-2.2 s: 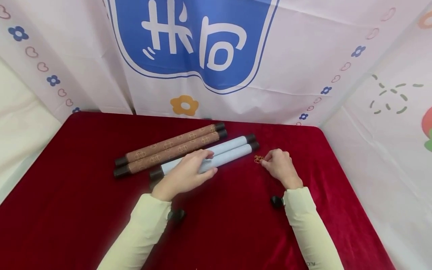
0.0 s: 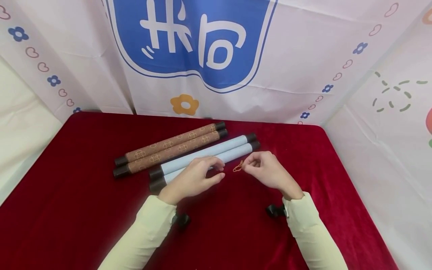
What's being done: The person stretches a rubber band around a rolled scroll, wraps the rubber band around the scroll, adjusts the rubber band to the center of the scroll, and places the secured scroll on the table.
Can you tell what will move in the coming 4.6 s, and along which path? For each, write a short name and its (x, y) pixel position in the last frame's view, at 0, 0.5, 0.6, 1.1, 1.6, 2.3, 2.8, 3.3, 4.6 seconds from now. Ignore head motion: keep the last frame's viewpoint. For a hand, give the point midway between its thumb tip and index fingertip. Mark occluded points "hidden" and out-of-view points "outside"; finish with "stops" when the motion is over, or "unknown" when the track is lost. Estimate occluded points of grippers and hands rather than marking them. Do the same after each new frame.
tan rubber band: (238, 167) (234, 171) (233, 171) (232, 171) (231, 169) (232, 167) (232, 166) (230, 163) (221, 177)
left hand: (219, 171) (225, 176) (225, 176) (223, 177) (218, 175) (218, 175) (214, 167) (208, 162) (214, 170)
right hand: (237, 168) (232, 172) (231, 172) (231, 173) (232, 172) (236, 167) (239, 166) (241, 166) (217, 177)

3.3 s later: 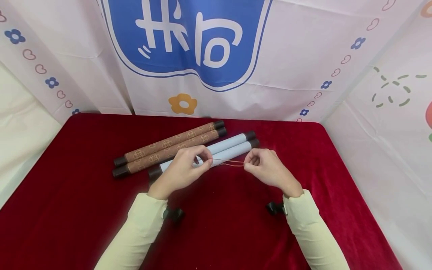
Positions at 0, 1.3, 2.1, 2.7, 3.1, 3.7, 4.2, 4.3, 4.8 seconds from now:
tan rubber band: (228, 162) (219, 176) (223, 160) (226, 156) (228, 159) (243, 161) (254, 159) stops
left hand: (206, 161) (213, 168) (218, 167) (222, 168) (225, 171) (213, 160) (206, 156) stops
right hand: (240, 165) (215, 176) (215, 159) (222, 150) (222, 152) (233, 157) (244, 158) stops

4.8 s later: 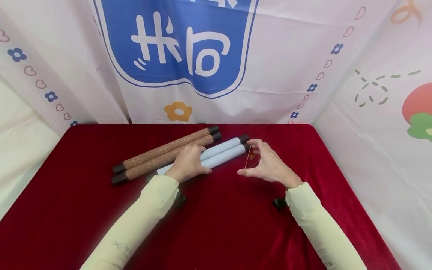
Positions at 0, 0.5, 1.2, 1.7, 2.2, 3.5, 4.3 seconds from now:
light blue rolled scroll: (200, 162) (194, 162) (190, 175) (186, 176) (185, 179) (184, 185) (187, 185)
tan rubber band: (248, 157) (251, 153) (242, 154) (239, 162) (235, 168) stops
left hand: (203, 160) (196, 162) (191, 175) (189, 175) (188, 178) (188, 183) (189, 183)
right hand: (238, 157) (239, 153) (229, 155) (227, 159) (227, 162) (225, 166) (223, 156)

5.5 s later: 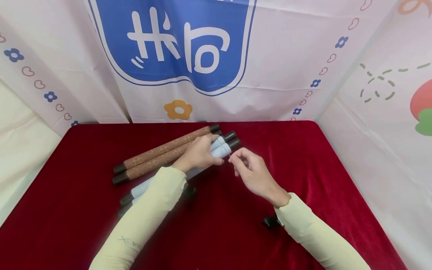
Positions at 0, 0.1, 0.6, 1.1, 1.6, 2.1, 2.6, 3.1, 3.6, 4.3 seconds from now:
light blue rolled scroll: (185, 170) (184, 169) (184, 171) (187, 173) (188, 176) (186, 178) (189, 182) (188, 183) (191, 185) (191, 186)
tan rubber band: (225, 149) (225, 150) (227, 157) (225, 152) (225, 154) (237, 165) (234, 167) stops
left hand: (217, 151) (216, 148) (217, 149) (222, 154) (225, 147) (221, 149) (226, 157) (227, 155) (230, 159) (236, 166)
right hand: (225, 161) (225, 164) (225, 183) (215, 185) (218, 179) (246, 178) (241, 181) (231, 179) unknown

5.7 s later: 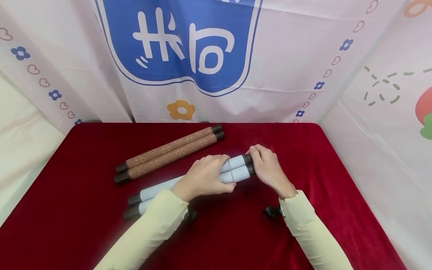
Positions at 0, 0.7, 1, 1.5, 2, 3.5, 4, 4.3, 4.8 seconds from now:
light blue rolled scroll: (194, 186) (197, 185) (197, 185) (199, 185) (198, 185) (202, 180) (202, 168) (206, 162) (209, 162)
tan rubber band: (231, 171) (229, 174) (227, 174) (224, 175) hidden (206, 180) (207, 167) (212, 161) (216, 160)
left hand: (227, 174) (225, 175) (236, 173) (221, 177) (226, 177) (201, 182) (202, 171) (205, 166) (208, 165)
right hand: (242, 152) (245, 152) (244, 152) (246, 151) (245, 152) (249, 150) (258, 156) (256, 158) (253, 157)

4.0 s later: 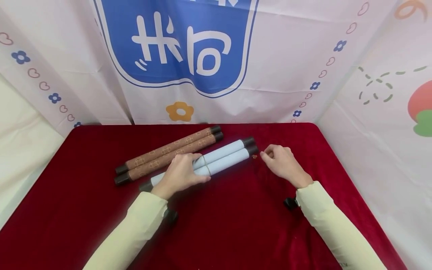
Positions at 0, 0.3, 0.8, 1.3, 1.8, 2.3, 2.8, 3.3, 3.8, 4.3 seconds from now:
light blue rolled scroll: (200, 167) (204, 162) (207, 162) (207, 162) stops
tan rubber band: (206, 165) (211, 159) stops
twisted tan rubber band: (254, 157) (254, 157) (254, 157) (254, 156) (254, 157) (245, 157) (233, 165) (226, 172) stops
left hand: (201, 171) (204, 166) (206, 165) (206, 167) (206, 162) (213, 165) (216, 167) (219, 173) (217, 177) (215, 179)
right hand: (256, 155) (254, 157) (252, 156) (250, 156) (249, 158) (241, 159) (230, 169) (223, 175) (224, 175) (226, 174)

